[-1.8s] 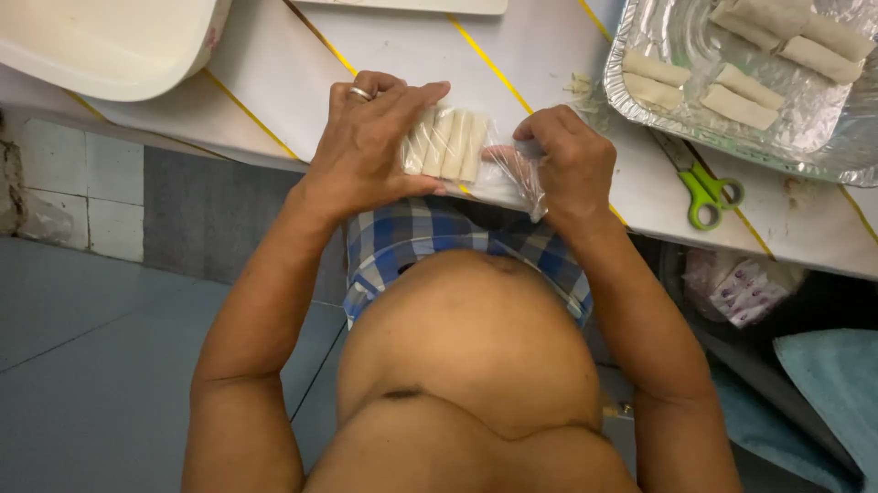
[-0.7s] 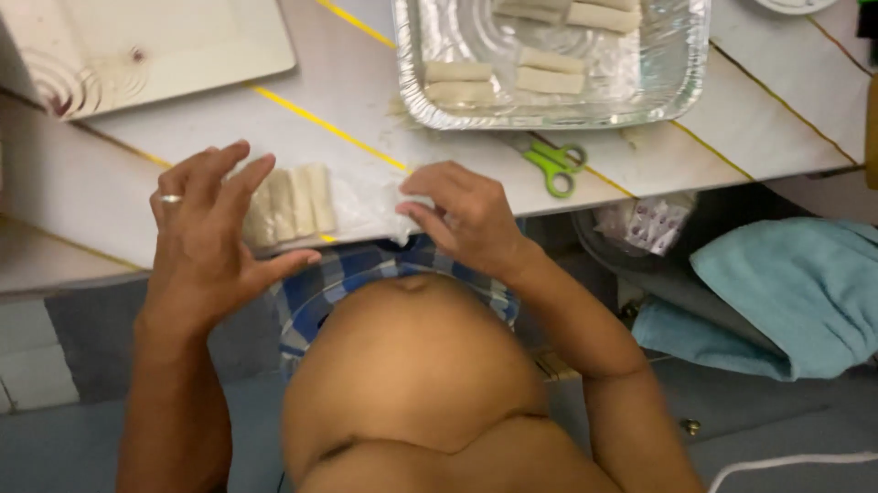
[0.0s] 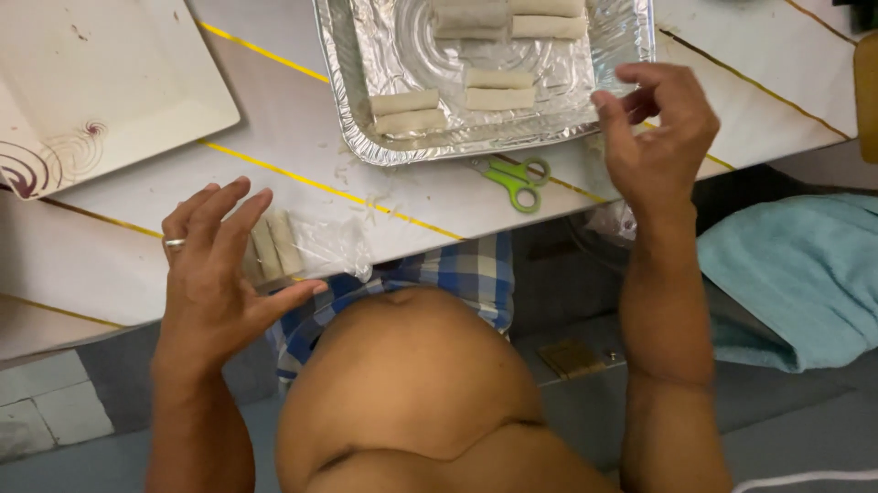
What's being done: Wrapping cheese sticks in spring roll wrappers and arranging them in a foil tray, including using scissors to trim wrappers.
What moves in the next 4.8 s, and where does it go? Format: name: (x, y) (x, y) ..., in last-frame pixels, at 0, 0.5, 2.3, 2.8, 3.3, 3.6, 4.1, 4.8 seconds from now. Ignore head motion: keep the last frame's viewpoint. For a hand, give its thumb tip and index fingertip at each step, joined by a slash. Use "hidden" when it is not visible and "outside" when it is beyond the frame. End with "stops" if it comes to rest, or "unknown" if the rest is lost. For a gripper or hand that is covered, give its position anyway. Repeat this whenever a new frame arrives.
wrapped cheese stick: hidden hidden outside outside outside outside (469, 147) (401, 199)
left hand: (323, 288)/(266, 197) (332, 264)/(273, 175) outside outside outside (470, 30)/outside (476, 152)/(451, 108) (391, 199)/(395, 172)
right hand: (599, 87)/(618, 75) (617, 85)/(631, 76) (620, 118)/(686, 85) (622, 118)/(685, 86) (629, 118)/(688, 88) (627, 123)/(692, 96) (467, 200)/(523, 149) (416, 240)/(441, 196)

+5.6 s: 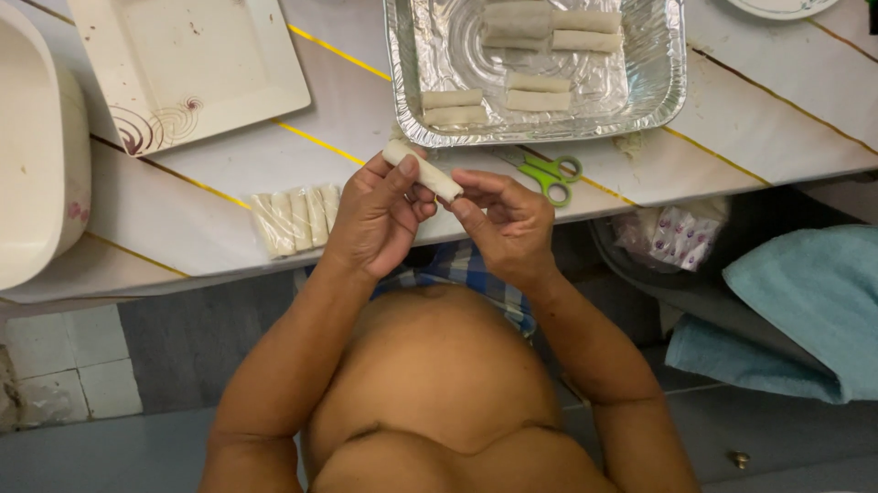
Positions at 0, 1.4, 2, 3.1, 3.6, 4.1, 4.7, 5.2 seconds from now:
wrapped cheese stick: (423, 170) (416, 211) (412, 211) (287, 215) (290, 216) stops
left hand: (413, 158)/(423, 155) (441, 224)/(424, 194) (420, 230)/(410, 188) (293, 225)/(270, 196) (300, 227)/(279, 200) (306, 226)/(287, 204) stops
right hand: (456, 204)/(458, 174) (425, 215)/(434, 189) (434, 211)/(445, 165) (353, 232)/(348, 215) (323, 257)/(322, 245) (360, 254)/(364, 236) (345, 259)/(337, 243) (339, 273)/(337, 239)

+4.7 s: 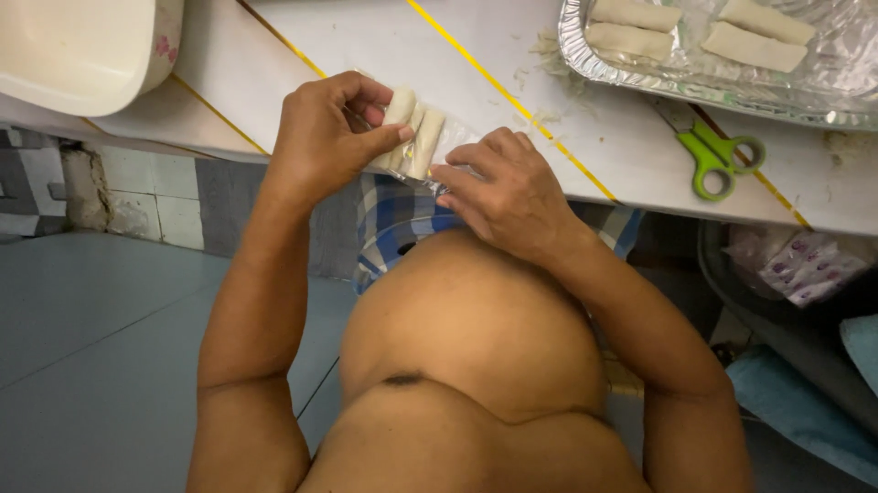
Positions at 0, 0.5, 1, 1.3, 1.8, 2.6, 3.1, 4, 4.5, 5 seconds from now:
clear plastic bag of wrapped cheese sticks: (424, 144) (425, 142) (385, 120) stops
wrapped cheese stick: (394, 126) (396, 123) (434, 124) (478, 134) (510, 137) (488, 124) (492, 129) (501, 128) (512, 130) (510, 132)
green-handled scissors: (701, 151) (701, 151) (701, 151) (701, 151) (701, 151) (704, 144) (694, 160) (691, 208) (577, 228) (551, 211)
left hand: (410, 133)/(392, 107) (410, 131)/(397, 107) (445, 132)/(440, 102) (501, 147)/(504, 113) (521, 142)/(517, 99) (485, 111)/(499, 89) (501, 131)/(504, 96) (526, 141)/(523, 106) (541, 134)/(540, 104) (536, 137)/(533, 115)
right hand: (439, 192)/(438, 172) (430, 207)/(440, 167) (476, 188)/(493, 156) (550, 184)/(564, 153) (563, 183)/(595, 146) (710, 168)/(728, 153) (702, 200)/(726, 174) (688, 245)/(720, 211) (556, 289)/(580, 226) (534, 264)/(554, 207)

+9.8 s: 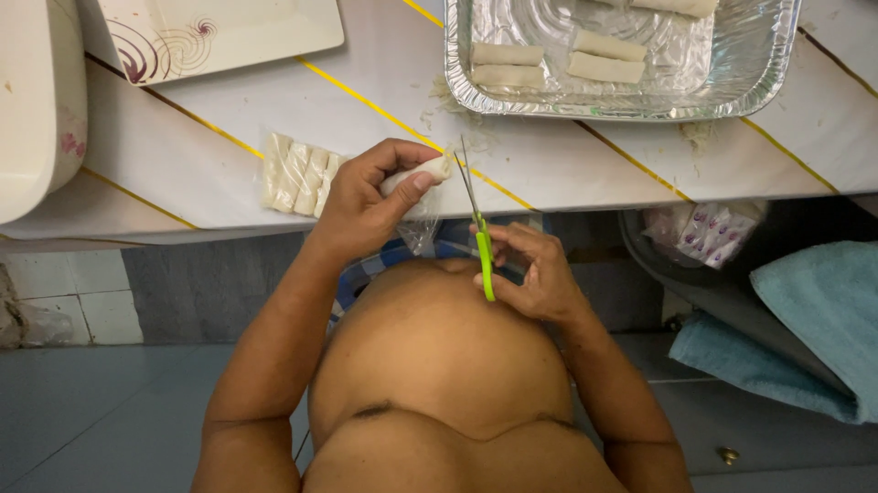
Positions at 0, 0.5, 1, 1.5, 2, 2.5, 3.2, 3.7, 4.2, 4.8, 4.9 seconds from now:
wrapped cheese stick: (416, 175) (415, 184) (412, 185) (412, 185) (412, 184) (391, 183) (330, 184) (339, 183) (340, 183) stops
green-handled scissors: (481, 234) (473, 238) (470, 238) (469, 238) (480, 235) (500, 220) (509, 208) (512, 211) (512, 213) (501, 220) (500, 222)
left hand: (429, 174)/(437, 156) (437, 189)/(440, 167) (437, 191)/(437, 170) (438, 188)/(438, 172) (433, 188)/(439, 168) (416, 186)/(409, 161) (349, 178)/(326, 173) (360, 182)/(328, 174) stops
right hand: (472, 281)/(477, 233) (466, 284)/(467, 239) (462, 285)/(463, 241) (464, 280)/(465, 240) (470, 278)/(473, 236) (493, 258)/(505, 213) (501, 248)/(511, 204) (504, 252)/(514, 209) (505, 253)/(514, 208) (498, 264)/(505, 217) (498, 264)/(505, 217)

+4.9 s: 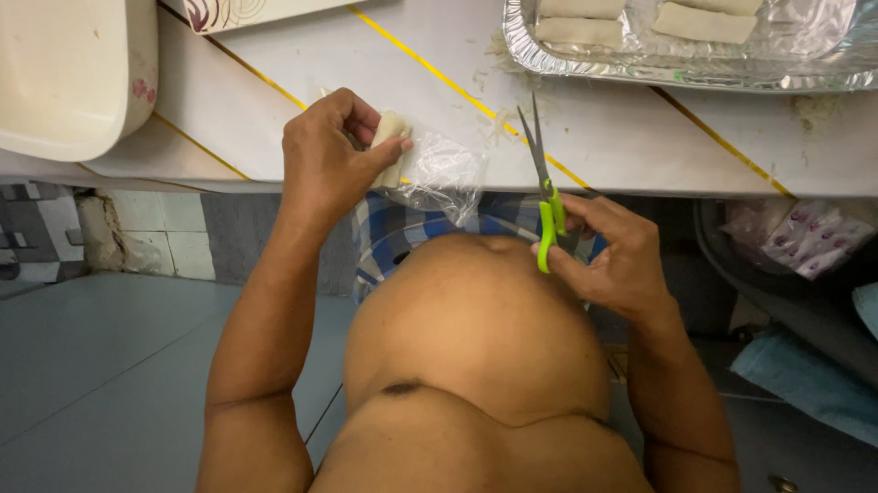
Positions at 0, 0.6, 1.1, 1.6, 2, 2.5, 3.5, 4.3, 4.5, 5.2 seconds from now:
wrapped cheese stick: (388, 144) (409, 137) (458, 134) (473, 139) (478, 142) (481, 146) stops
green-handled scissors: (549, 200) (552, 210) (527, 215) (515, 216) (518, 212) (521, 216) (532, 218) (521, 219) stops
left hand: (406, 143)/(374, 137) (429, 131)/(407, 123) (473, 134)/(463, 107) (486, 133)/(482, 123) (494, 135)/(489, 129) (499, 137)/(494, 136) (505, 145)/(502, 123) (502, 156)/(502, 124) (502, 157)/(506, 126) (500, 159)/(511, 125)
right hand: (540, 246)/(554, 194) (533, 262)/(543, 211) (513, 273)/(523, 215) (502, 271)/(513, 215) (506, 263)/(516, 211) (505, 271)/(515, 215) (515, 270)/(526, 222) (507, 270)/(515, 224) (507, 267)/(514, 222) (509, 261)/(516, 223)

